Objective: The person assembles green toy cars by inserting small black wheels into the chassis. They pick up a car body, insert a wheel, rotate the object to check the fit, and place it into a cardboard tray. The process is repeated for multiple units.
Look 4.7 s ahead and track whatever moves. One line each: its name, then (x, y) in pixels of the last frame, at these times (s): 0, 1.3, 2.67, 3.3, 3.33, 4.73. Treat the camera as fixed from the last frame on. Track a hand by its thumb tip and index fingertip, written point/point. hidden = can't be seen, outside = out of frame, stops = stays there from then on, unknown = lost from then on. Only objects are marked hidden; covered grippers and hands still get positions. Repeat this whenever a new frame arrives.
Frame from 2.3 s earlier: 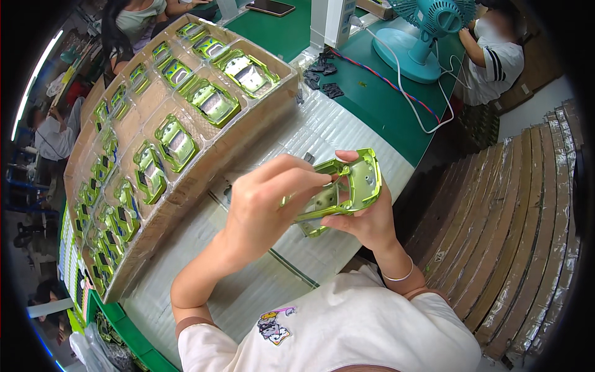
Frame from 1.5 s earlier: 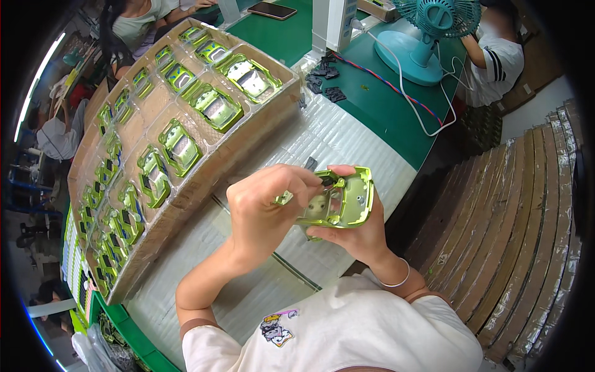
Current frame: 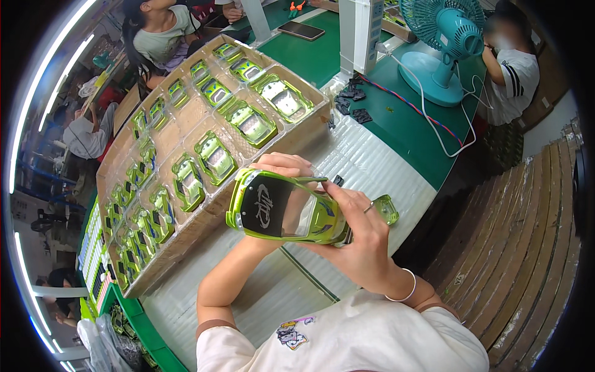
green toy car body: (290, 208) (305, 230) (363, 231) (362, 239) (363, 240) (332, 223)
small black plastic part: hidden hidden (356, 254) (341, 257) (341, 257) hidden
left hand: (319, 185)/(301, 174) (333, 211)/(319, 186) (334, 218)/(322, 196) (331, 213)/(330, 198) (332, 215)/(330, 200) (324, 190)/(324, 177)
right hand: (307, 239)/(328, 181) (328, 211)/(333, 193) (352, 284)/(350, 194) (325, 271)/(345, 198) (324, 269)/(344, 200) (312, 234)/(325, 180)

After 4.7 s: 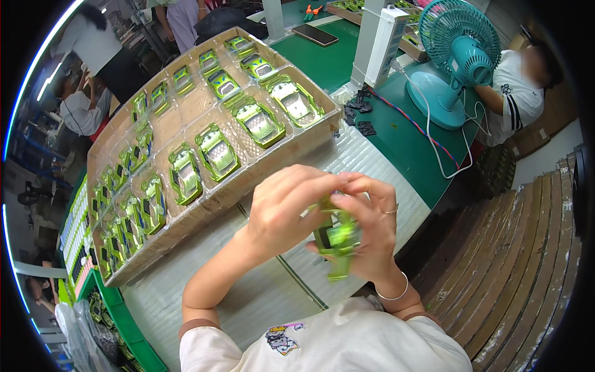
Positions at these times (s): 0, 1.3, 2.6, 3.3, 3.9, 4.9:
green toy car body: (337, 232) (281, 242) (149, 129) (177, 126) stops
green toy car body: (223, 85) (223, 85) (223, 85) (227, 80) (297, 92) (394, 203)
left hand: (331, 199)/(335, 187) (323, 213)/(300, 200) (174, 107)/(143, 107) (231, 71)/(199, 65) (258, 68)/(271, 78) (339, 195)/(344, 188)
right hand: (312, 242)/(338, 190) (302, 278)/(353, 242) (378, 198)/(389, 166) (404, 194)/(412, 173) (401, 194)/(386, 153) (364, 226)/(412, 184)

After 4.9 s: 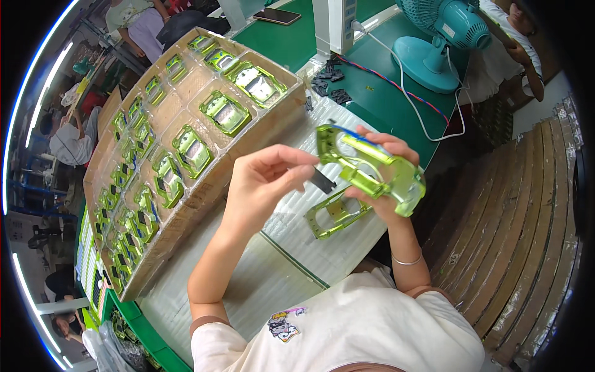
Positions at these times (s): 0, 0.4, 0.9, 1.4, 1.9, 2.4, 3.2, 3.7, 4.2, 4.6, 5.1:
green toy car body: (370, 167) (336, 180) (326, 190) (340, 188) (339, 195) (340, 205) (337, 206) (348, 198) (351, 216) (359, 226) (363, 232)
small black plastic part: (322, 181) (338, 195) (334, 204) (343, 205) (349, 212) (351, 226) (348, 228) hidden hidden hidden hidden
left hand: (310, 170)/(314, 161) (323, 183)/(320, 176) (318, 190)/(320, 183) (320, 212)/(335, 187) (324, 222)/(341, 205) (312, 238)/(343, 221) (309, 242)/(340, 225) (323, 233)/(316, 163) (318, 223)/(318, 159) (326, 240)/(327, 191) (335, 243)/(330, 200)
right hand: (344, 197)/(386, 144) (314, 203)/(347, 172) (313, 210)/(332, 180) (320, 218)/(344, 164) (323, 234)/(344, 171) (322, 249)/(339, 182) (318, 250)/(336, 179) (394, 176)/(357, 108) (340, 204)/(342, 186) (333, 219)/(357, 188) (317, 230)/(351, 206)

